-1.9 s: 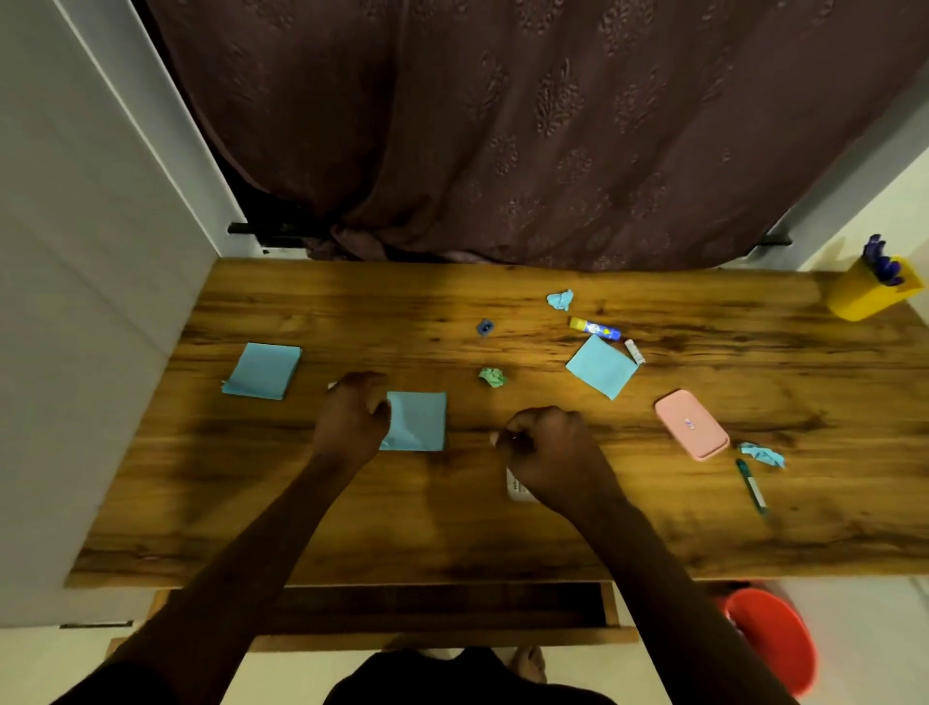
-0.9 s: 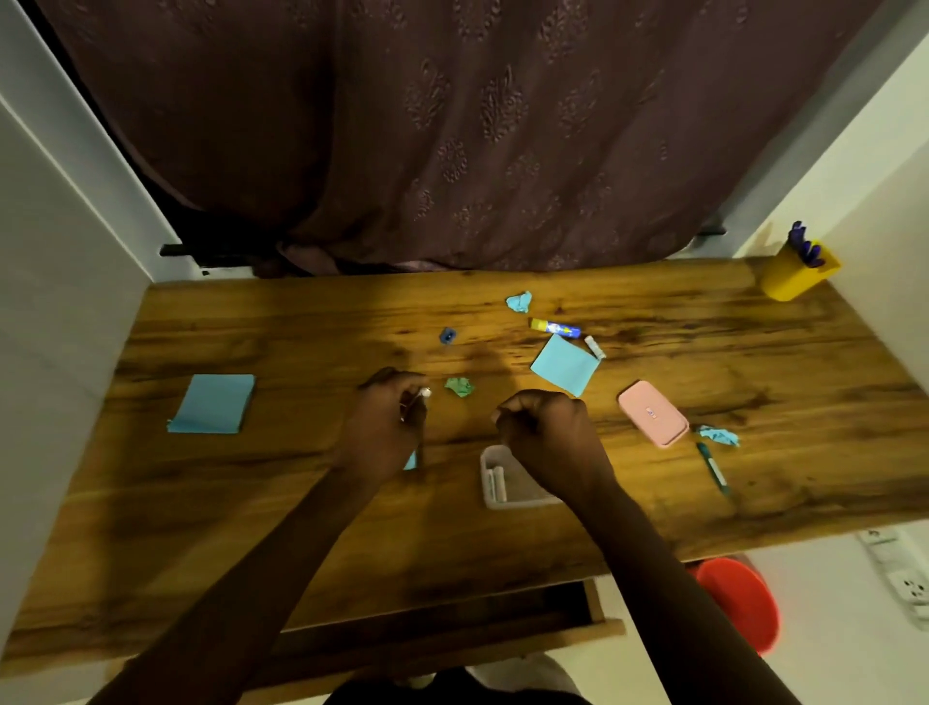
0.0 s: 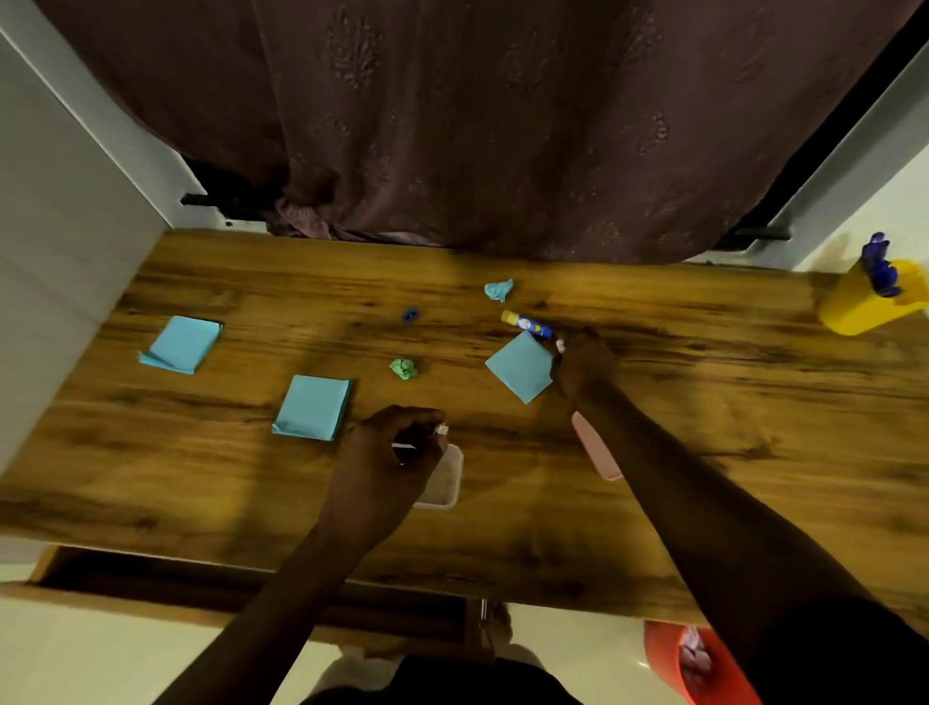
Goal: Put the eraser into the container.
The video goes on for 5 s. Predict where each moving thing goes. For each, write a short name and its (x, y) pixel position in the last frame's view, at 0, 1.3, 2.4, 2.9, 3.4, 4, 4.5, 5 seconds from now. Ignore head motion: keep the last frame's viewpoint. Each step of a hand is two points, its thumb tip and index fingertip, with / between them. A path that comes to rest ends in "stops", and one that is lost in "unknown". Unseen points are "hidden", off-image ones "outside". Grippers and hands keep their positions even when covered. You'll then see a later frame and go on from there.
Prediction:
small white eraser: (441, 429) (369, 438) (389, 469) (398, 474) stops
small white eraser: (560, 346) hidden (411, 467) (435, 481) stops
pink container lid: (597, 448) (597, 448) (597, 448) (597, 448) (597, 448) (629, 447) (586, 423) (435, 432)
left hand: (440, 438)/(444, 414) (335, 454)/(343, 431) (362, 446)/(369, 436) (391, 441)/(400, 435) (543, 442)/(546, 419) (612, 446)/(601, 397) (547, 385)/(558, 360) (394, 410)/(392, 388)
right hand: (557, 351)/(568, 336) (413, 458)/(425, 443) (407, 459)/(427, 440) (451, 455)/(443, 458) (579, 468)/(591, 444) (622, 488)/(633, 462) (597, 474)/(604, 455) (479, 445)/(491, 428)

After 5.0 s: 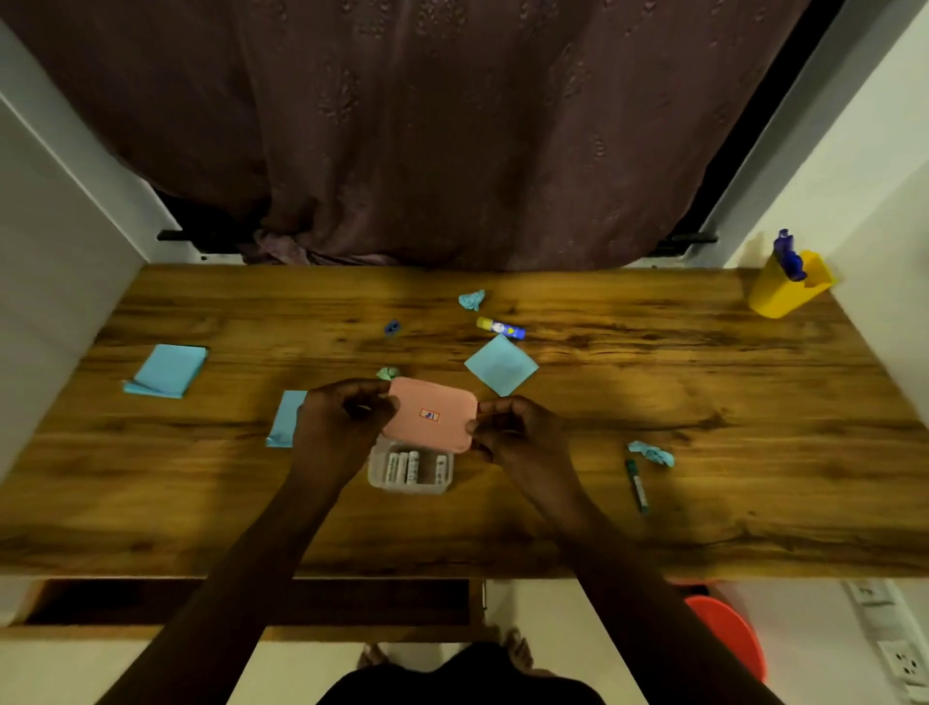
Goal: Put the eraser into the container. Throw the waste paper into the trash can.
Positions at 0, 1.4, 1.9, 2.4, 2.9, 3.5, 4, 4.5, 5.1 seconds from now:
pink container lid: (430, 414) (409, 458) stops
crumpled green paper: (388, 372) (388, 372) (388, 372) (388, 372) (398, 383) (514, 405) (591, 461) (619, 471) (826, 613)
crumpled blue paper strip: (652, 454) (652, 454) (652, 454) (652, 454) (652, 454) (646, 450) (642, 447) (698, 469) (835, 599)
left hand: (389, 402)/(385, 384) (376, 451)/(374, 422) (377, 450)/(374, 424) (383, 390)/(387, 359) (392, 387)/(404, 372) (521, 418)/(531, 394) (601, 470)/(614, 449) (621, 482)/(636, 463) (814, 624)/(837, 610)
right hand: (469, 427)/(479, 412) (445, 453)/(446, 423) (442, 454)/(451, 432) (458, 447)/(459, 420) (487, 446)/(487, 435) (609, 435)/(597, 405) (645, 452)/(645, 439) (699, 481)/(686, 459) (912, 699)/(895, 660)

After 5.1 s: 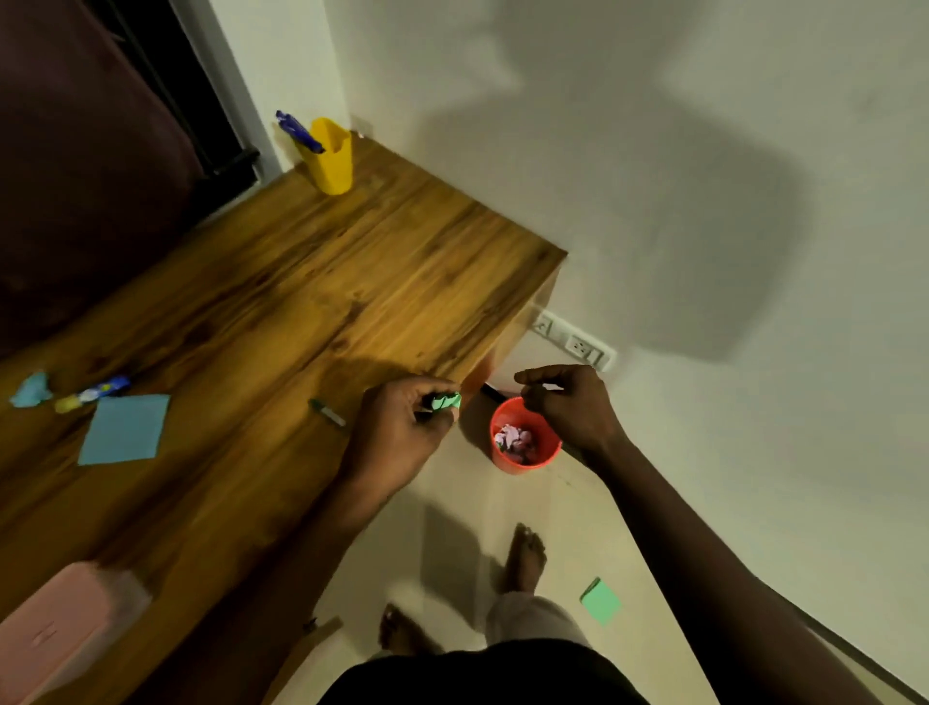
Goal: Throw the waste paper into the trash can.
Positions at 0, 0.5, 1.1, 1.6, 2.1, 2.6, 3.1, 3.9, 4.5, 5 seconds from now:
crumpled green paper: (444, 401) (537, 366) (545, 362) (563, 363) (582, 364) hidden hidden hidden hidden hidden
crumpled blue paper strip: (496, 363) (590, 360) hidden hidden (563, 381) hidden hidden hidden hidden hidden
crumpled blue paper wad: (30, 390) (30, 390) (30, 390) (30, 390) (30, 390) (30, 390) (30, 390) (35, 392) outside (111, 424)
left hand: (454, 410)/(458, 388) (538, 379)/(539, 362) (548, 376)/(547, 361) (563, 362)/(559, 336) (534, 338)/(532, 321) (317, 367)/(307, 354) (101, 455)/(77, 439) outside outside (53, 500)/(34, 487)
right hand: (536, 392)/(517, 379) (589, 373)/(573, 360) (594, 360)/(580, 348) (619, 350)/(608, 342) (564, 315)/(552, 309) (357, 322)/(343, 316) (136, 391)/(115, 382) (27, 405)/(9, 378) outside (55, 456)/(36, 435)

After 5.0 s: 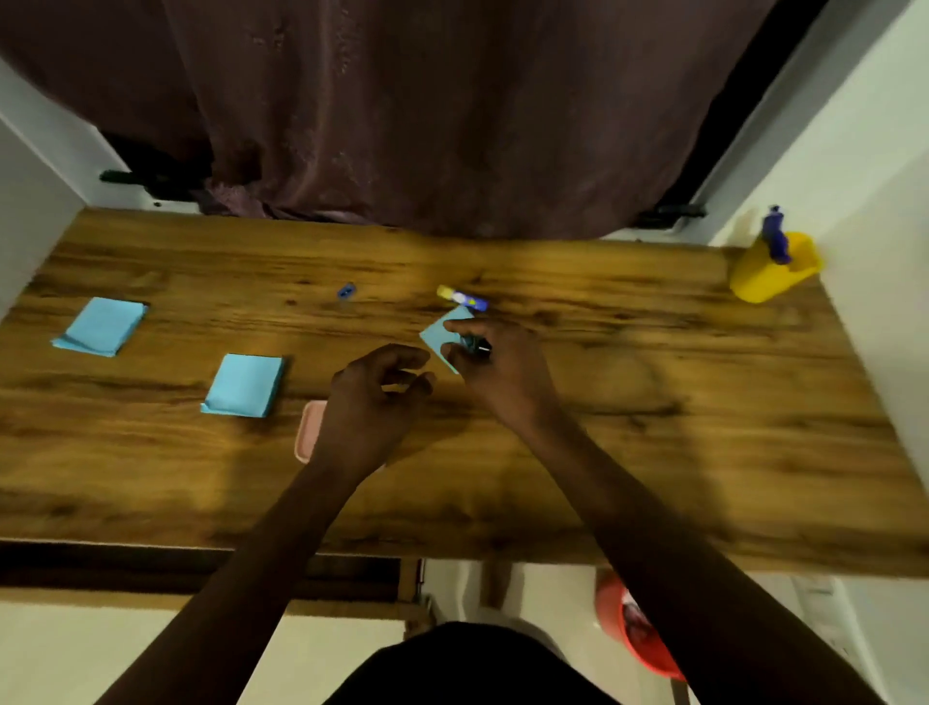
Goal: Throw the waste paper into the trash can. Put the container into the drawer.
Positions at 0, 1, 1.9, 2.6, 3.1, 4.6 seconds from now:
crumpled blue paper wad: (473, 345) (852, 671) hidden hidden hidden hidden
wooden desk drawer: (174, 579) (174, 579) (174, 579) (174, 579) (174, 579) (151, 615)
left hand: (428, 377)/(428, 358) (798, 632)/(793, 606) (837, 676)/(843, 655) (519, 590)/(522, 564) (149, 645)/(148, 605) (110, 645)/(122, 639)
right hand: (447, 347)/(449, 322) (863, 686)/(867, 665) outside/(913, 671) (560, 588)/(553, 592) (237, 600)/(252, 583) (184, 640)/(226, 644)

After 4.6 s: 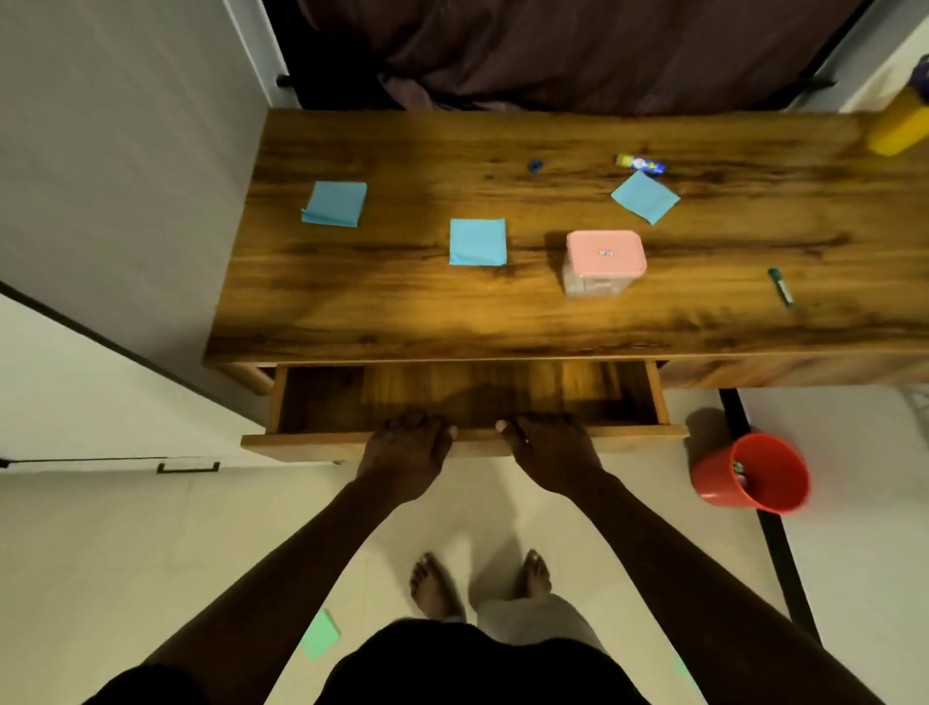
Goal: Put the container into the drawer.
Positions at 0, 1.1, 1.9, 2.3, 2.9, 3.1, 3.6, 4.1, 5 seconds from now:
pink container lid: (605, 253) (605, 253) (605, 253) (603, 257) (530, 302) (453, 344) (345, 403) (333, 409) (325, 411)
clear plastic container: (597, 282) (597, 282) (597, 282) (597, 289) (525, 336) (454, 378) (358, 425) (347, 433) (360, 424)
wooden desk drawer: (464, 414) (474, 482) stops
left hand: (448, 431)/(436, 439) (469, 507)/(467, 502) (581, 303)/(557, 275) (600, 269)/(569, 253) (502, 324)/(498, 304) (421, 369)/(422, 349) (319, 426)/(326, 416) (312, 430)/(320, 421) (392, 393)/(401, 385)
right hand: (506, 422)/(519, 437) (501, 503)/(513, 525) (634, 300)/(646, 293) (620, 266)/(640, 262) (569, 313)/(569, 326) (486, 355)/(494, 361) (375, 409)/(387, 406) (361, 417)/(374, 414) (429, 364)/(429, 365)

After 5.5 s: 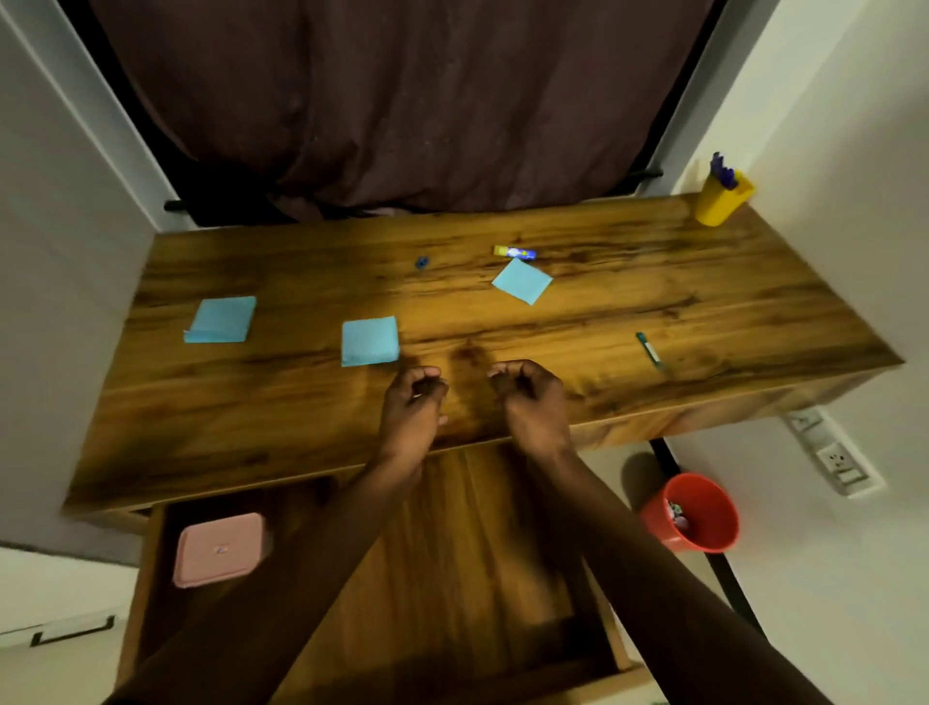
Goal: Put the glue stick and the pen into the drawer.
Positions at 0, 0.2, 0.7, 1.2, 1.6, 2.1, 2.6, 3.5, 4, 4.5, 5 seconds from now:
blue and yellow glue stick: (515, 253) (515, 253) (515, 253) (515, 253) (518, 252) (502, 238) (420, 324) (212, 666) hidden hidden hidden
green and white pen: (649, 349) (649, 349) (650, 341) (612, 335) (587, 337) (587, 330) (470, 364) (260, 632) (258, 640) stops
left hand: (442, 381)/(441, 374) (501, 349)/(500, 343) (582, 337)/(579, 332) (532, 283)/(531, 277) (515, 256)/(509, 238) (498, 247)/(493, 236) (424, 327)/(413, 314) (220, 629)/(222, 603) (236, 626)/(227, 617) (241, 630)/(222, 613) (228, 620)/(221, 611)
right hand: (498, 381)/(489, 376) (562, 352)/(561, 345) (652, 351)/(664, 344) (624, 343)/(623, 338) (588, 340)/(589, 333) (590, 337)/(591, 328) (473, 375)/(474, 356) (258, 636)/(261, 616) (257, 631)/(267, 620) (264, 630)/(272, 625) (283, 612)/(288, 604)

